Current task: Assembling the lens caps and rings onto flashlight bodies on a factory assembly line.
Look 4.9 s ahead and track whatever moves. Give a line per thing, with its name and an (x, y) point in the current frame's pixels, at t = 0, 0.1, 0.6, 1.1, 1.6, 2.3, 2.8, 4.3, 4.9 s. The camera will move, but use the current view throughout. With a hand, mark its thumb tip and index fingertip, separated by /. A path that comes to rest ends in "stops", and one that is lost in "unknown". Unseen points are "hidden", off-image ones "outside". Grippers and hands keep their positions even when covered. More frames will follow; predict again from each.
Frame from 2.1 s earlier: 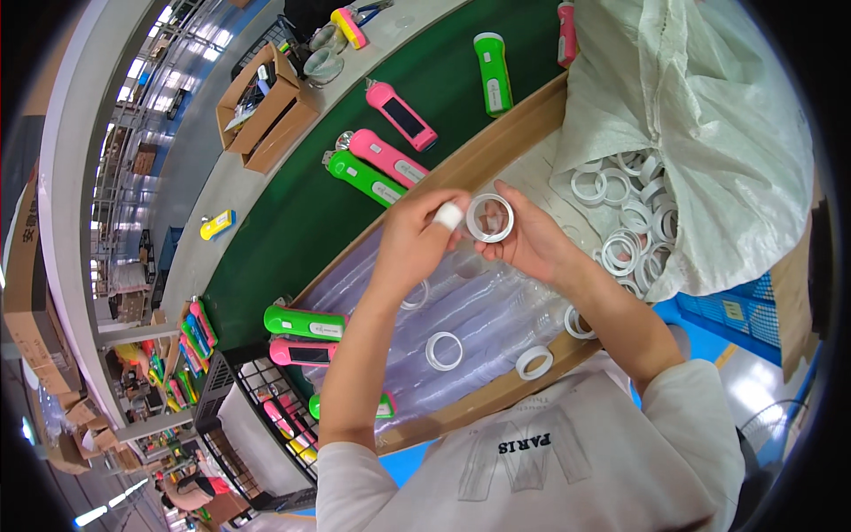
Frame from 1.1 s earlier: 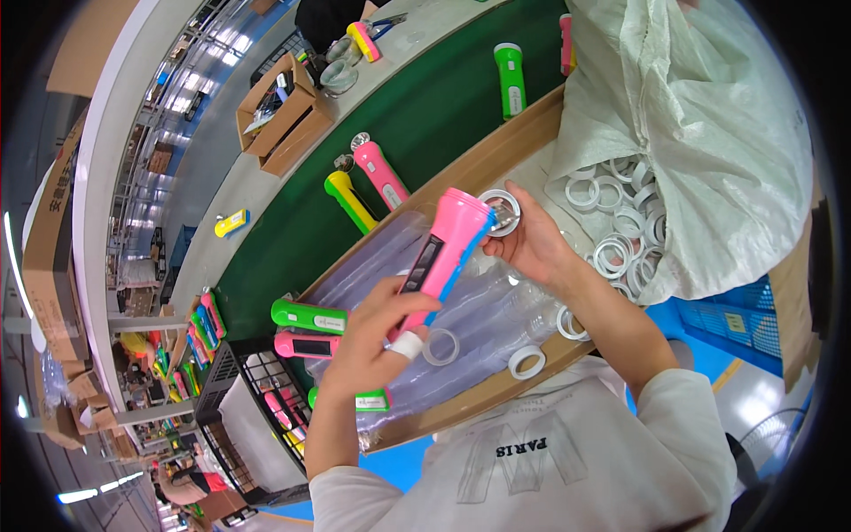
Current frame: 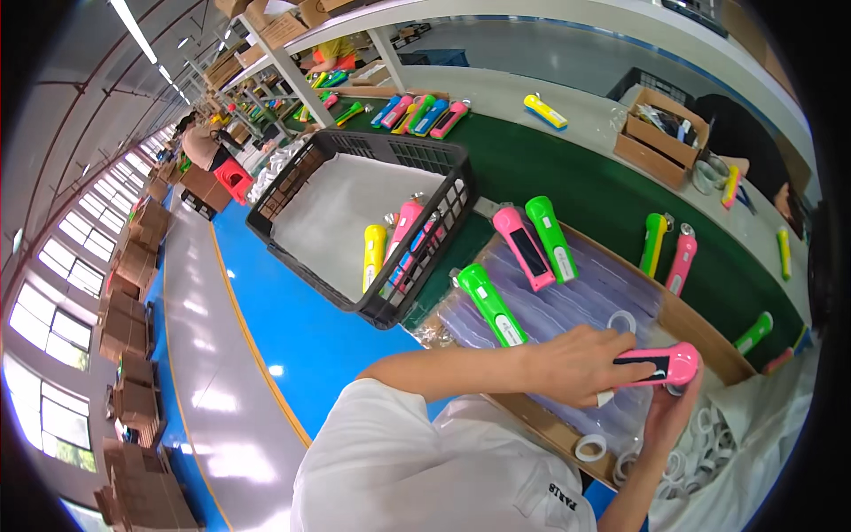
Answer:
pink and blue flashlight: (649, 366) (645, 368) (644, 381) (646, 403) (616, 355) (589, 384) (601, 365) (660, 241) (660, 241)
white plastic lens ring: (679, 382) (691, 376) (691, 374) (663, 370) (636, 365) (629, 363) (625, 362) (668, 211) (668, 211)
white plastic lens ring: hidden hidden hidden hidden hidden hidden hidden (674, 365) (705, 342)
left hand: (602, 387)/(649, 364) (596, 387)/(644, 370) (591, 397)/(632, 386) (592, 420)/(632, 402) (597, 365)/(635, 348) (596, 403)/(643, 377) (609, 385)/(641, 363) (675, 342)/(678, 340) (708, 326)/(712, 328)
right hand: (695, 371)/(690, 349) (696, 374)/(697, 351) (697, 369)/(687, 351) (680, 387)/(673, 366) (687, 334)/(660, 331) (685, 388)/(677, 371) (688, 355)/(659, 359) (696, 362)/(682, 354) (704, 372)/(696, 373)

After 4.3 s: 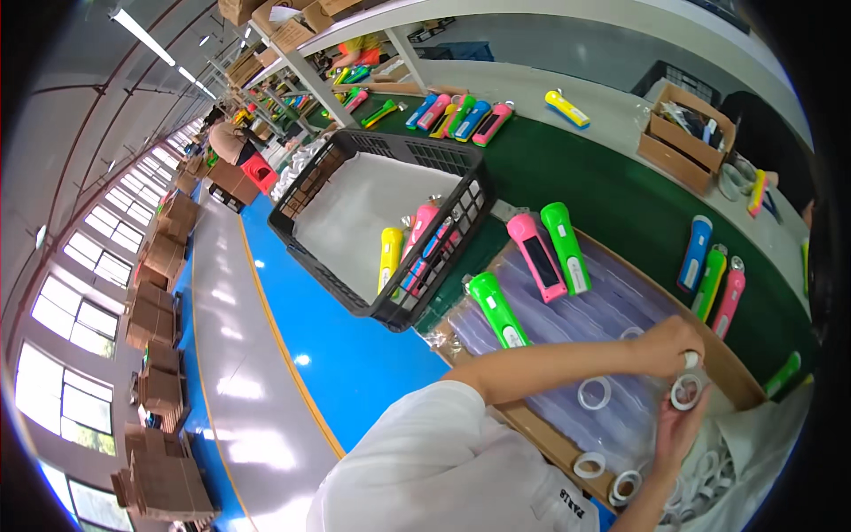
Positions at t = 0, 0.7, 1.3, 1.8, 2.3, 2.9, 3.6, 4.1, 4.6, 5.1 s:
pink and green flashlight: (729, 301) (729, 301) (729, 301) (739, 304) (722, 269) (661, 345) (617, 353) (607, 322) (579, 374) (588, 374)
white plastic lens ring: (686, 391) (723, 368) (715, 371) (714, 385) (693, 389) (674, 381) (651, 386) (658, 397) (669, 403) (680, 411)
left hand: (689, 368)/(692, 367) (727, 351)/(731, 354) (713, 361)/(719, 365) (737, 345)/(747, 337) (719, 306)/(725, 292) (655, 384)/(654, 375) (633, 378)/(632, 375) (622, 376)/(657, 328) (620, 394)/(624, 390) (633, 370)/(629, 403)
right hand: (709, 391)/(696, 380) (717, 401)/(708, 401) (724, 396)/(714, 380) (720, 393)/(718, 384) (698, 391)/(700, 385) (677, 388)/(678, 378) (660, 382)/(656, 379) (682, 394)/(675, 379) (691, 411)/(689, 384) (697, 419)/(698, 394)

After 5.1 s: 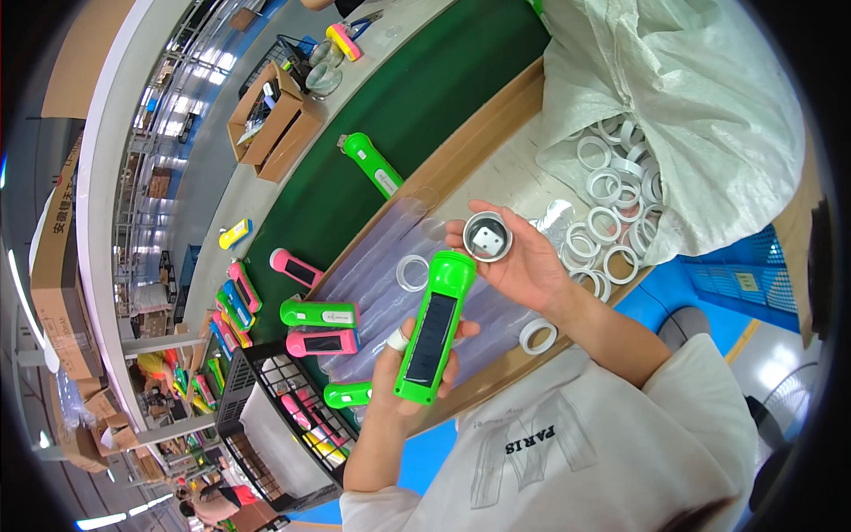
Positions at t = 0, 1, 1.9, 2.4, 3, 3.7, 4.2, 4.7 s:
pink and green flashlight: (435, 327) (429, 345) (447, 300) (455, 304) (481, 338) (354, 199) (341, 180) (341, 180)
green and yellow flashlight: (374, 166) (374, 166) (374, 166) (374, 166) (374, 166) (374, 166) (374, 166) (408, 120)
white plastic lens ring: (487, 237) (458, 311) (468, 261) (454, 235) (479, 265) (356, 157) (335, 144) (335, 144)
white plastic lens ring: hidden hidden hidden hidden hidden hidden (507, 186) (482, 189)
left hand: (401, 318)/(456, 307) (441, 367)/(437, 313) (453, 340)/(452, 308) (436, 315)/(477, 304) (509, 382)/(527, 325) (371, 227)/(348, 203) (419, 206)/(418, 195) (433, 141)/(424, 129)
right hand: (505, 209)/(474, 207) (500, 287)/(457, 250) (463, 234)/(454, 260) (492, 214)/(457, 221) (519, 258)/(519, 258) (577, 166)/(586, 152) (515, 212)/(510, 183) (490, 215)/(476, 160)

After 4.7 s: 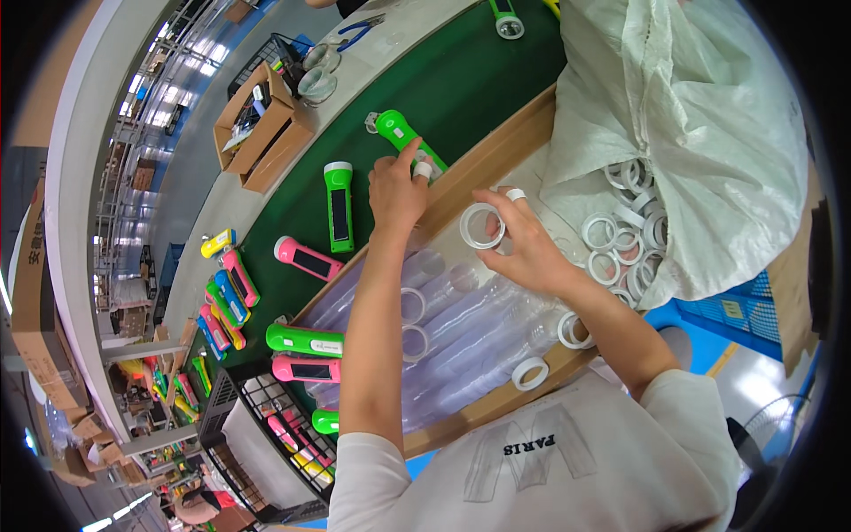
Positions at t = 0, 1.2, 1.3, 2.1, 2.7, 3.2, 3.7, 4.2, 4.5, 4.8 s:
green and yellow flashlight: (407, 144) (425, 392) (420, 395) (447, 514) (466, 436) (431, 491) (455, 364) (465, 379) (473, 410) (471, 449)
white plastic lens ring: (483, 226) (471, 269) (471, 277) hidden hidden hidden (480, 286) (475, 291) (492, 307) (499, 335)
left hand: (430, 165)/(422, 151) (403, 410)/(421, 392) (402, 414)/(419, 396) (448, 471)/(455, 434) (469, 420)/(459, 362) (456, 458)/(469, 410) (462, 366)/(442, 327) (485, 368)/(462, 328) (518, 402)/(497, 353) (521, 425)/(510, 369)
right hand: (489, 253)/(479, 196) (480, 302)/(466, 241) (484, 307)/(468, 249) (532, 497)/(496, 458) (486, 362)/(462, 349) (476, 428)/(445, 399) (477, 282)/(464, 298) (481, 280)/(461, 264) (485, 315)/(485, 292) (508, 348)/(505, 317)

